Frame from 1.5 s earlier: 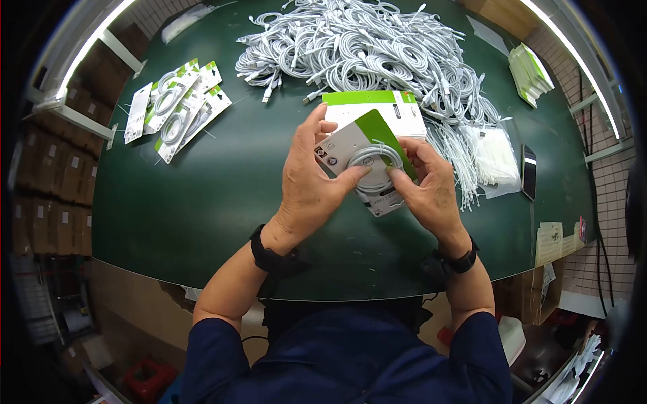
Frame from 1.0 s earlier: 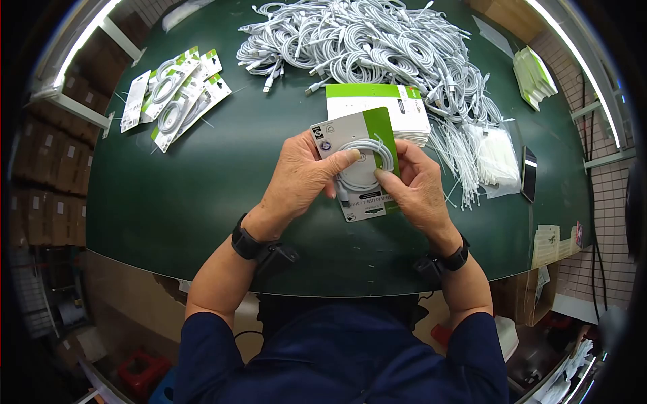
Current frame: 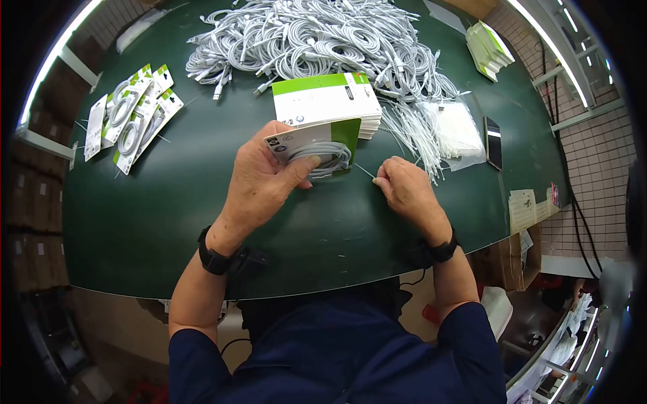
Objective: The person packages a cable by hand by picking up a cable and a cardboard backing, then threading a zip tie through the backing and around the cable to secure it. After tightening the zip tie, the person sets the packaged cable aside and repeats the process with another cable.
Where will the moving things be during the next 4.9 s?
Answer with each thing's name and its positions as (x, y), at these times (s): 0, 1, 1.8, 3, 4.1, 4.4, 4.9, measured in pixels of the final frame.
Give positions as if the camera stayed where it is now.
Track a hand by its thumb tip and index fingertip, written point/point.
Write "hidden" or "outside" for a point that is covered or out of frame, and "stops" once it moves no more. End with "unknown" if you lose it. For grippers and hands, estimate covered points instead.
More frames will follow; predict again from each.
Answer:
green and white cardboard backing card: (315, 144) (312, 177) (300, 163) (301, 171) (299, 171) (302, 175) (342, 165)
coiled white cable: (318, 160) hidden hidden hidden hidden hidden (337, 181)
white zip tie: (368, 173) (361, 138) (345, 131) (371, 159) (342, 172) (346, 172) (351, 145)
left hand: (314, 161)/(310, 140) (314, 196)/(318, 178) (310, 181)/(309, 162) (311, 189)/(301, 177) (312, 192)/(305, 180) (317, 193)/(311, 179) (327, 171)/(326, 165)
right hand: (378, 177)/(385, 175) (358, 125)/(350, 117) (349, 137)/(349, 135) (344, 171)/(347, 160) (327, 180)/(326, 173) (333, 191)/(332, 181) (375, 145)/(364, 130)

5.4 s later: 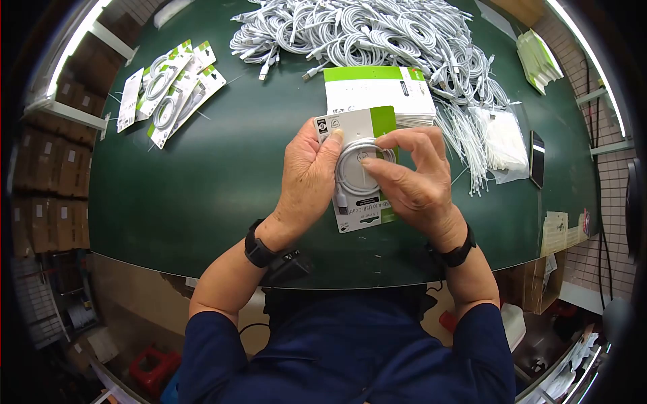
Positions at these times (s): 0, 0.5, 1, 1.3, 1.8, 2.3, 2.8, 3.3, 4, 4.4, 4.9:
green and white cardboard backing card: (358, 170) (369, 175) (359, 162) (359, 163) (357, 164) (362, 175) (360, 172) (359, 170) (362, 172) (361, 175) (388, 187)
coiled white cable: (363, 168) (369, 174) (363, 162) (363, 163) (362, 163) (368, 173) (366, 173) (365, 172) (364, 176) (364, 178) (385, 195)
white zip tie: (395, 158) (383, 168) (377, 176) (368, 183) (366, 181) (384, 133) (375, 153) (373, 166) (372, 167) (374, 166) (388, 191)
left hand: (337, 130)/(350, 125) (369, 155)/(370, 137) (351, 147)/(355, 126) (351, 147)/(356, 127) (350, 146)/(354, 127) (362, 156)/(363, 138) (360, 156)/(359, 135) (359, 157)/(358, 135) (362, 160)/(361, 140) (361, 162)/(359, 141) (374, 188)/(377, 163)
right hand: (380, 172)/(371, 163) (381, 163)/(385, 159) (370, 177)/(377, 177) (362, 191)/(373, 187) (364, 183)/(372, 181) (383, 140)/(383, 129) (385, 163)/(372, 151) (384, 165)/(379, 157) (380, 163)/(376, 155) (380, 157)/(377, 147) (394, 153)/(384, 159)

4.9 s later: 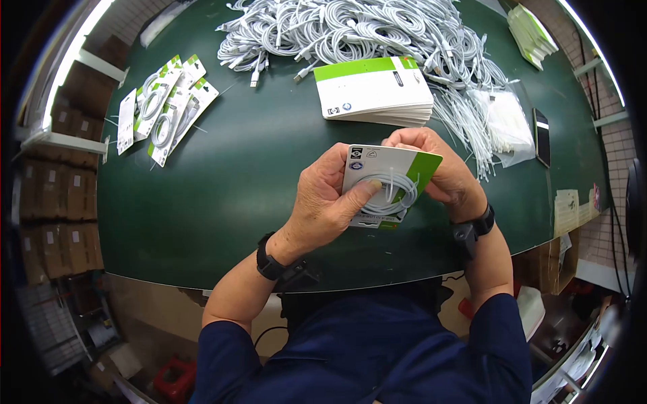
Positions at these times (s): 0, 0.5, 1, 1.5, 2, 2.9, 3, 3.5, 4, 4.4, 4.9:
green and white cardboard backing card: (388, 186) (391, 189) (379, 195) (343, 191) (363, 161) (318, 142) (235, 97) (122, 114) hidden hidden hidden
coiled white cable: (387, 193) (389, 195) (377, 203) (351, 187) (366, 153) (319, 131) (223, 93) hidden hidden hidden hidden
coiled white cable: hidden hidden hidden hidden hidden hidden hidden hidden hidden (399, 19) (370, 7)
left hand: (376, 186)/(376, 160) (379, 186)/(377, 163) (383, 189)/(371, 167) (347, 142)/(338, 147) (355, 149)/(350, 135) (301, 143)/(303, 137) (209, 108)/(212, 109) (249, 87)/(249, 80) (375, 50)/(391, 34) (386, 32)/(389, 24) (351, 19)/outside
right hand: (393, 148)/(383, 155) (388, 146)/(388, 151) (375, 141)/(386, 144) (404, 122)/(395, 126) (381, 135)/(367, 129) (392, 131)/(378, 126) (388, 135)/(375, 132) (364, 161)/(358, 163) (362, 166)/(359, 166) (363, 166)/(358, 165) (392, 142)/(371, 136)

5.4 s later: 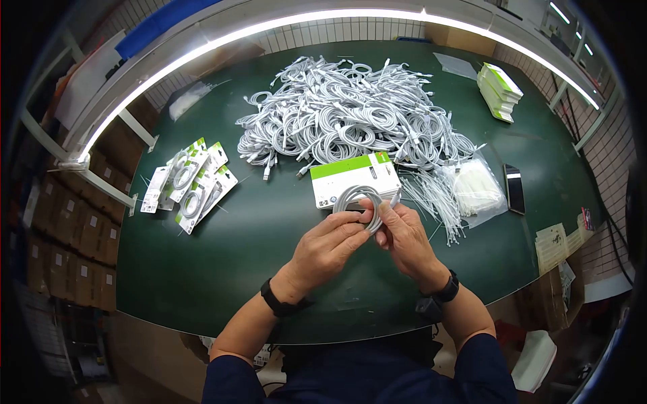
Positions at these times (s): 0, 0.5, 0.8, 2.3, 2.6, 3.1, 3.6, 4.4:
coiled white cable: (358, 209) (368, 197) (347, 221) (327, 248) (326, 247) (327, 258) (333, 253) (334, 253)
left hand: (354, 241)/(367, 231) (347, 245)/(348, 230) (311, 218)/(336, 211) (316, 225)/(325, 226) (316, 224)/(329, 230) (330, 248)/(331, 242) (328, 254)/(332, 245) (333, 257)/(346, 239)
right hand: (385, 203)/(363, 205) (395, 198)/(374, 189) (359, 226)/(350, 205) (340, 236)/(337, 249) (344, 228)/(336, 240) (336, 258)/(334, 270) (337, 263)/(345, 266) (340, 262)/(351, 270)

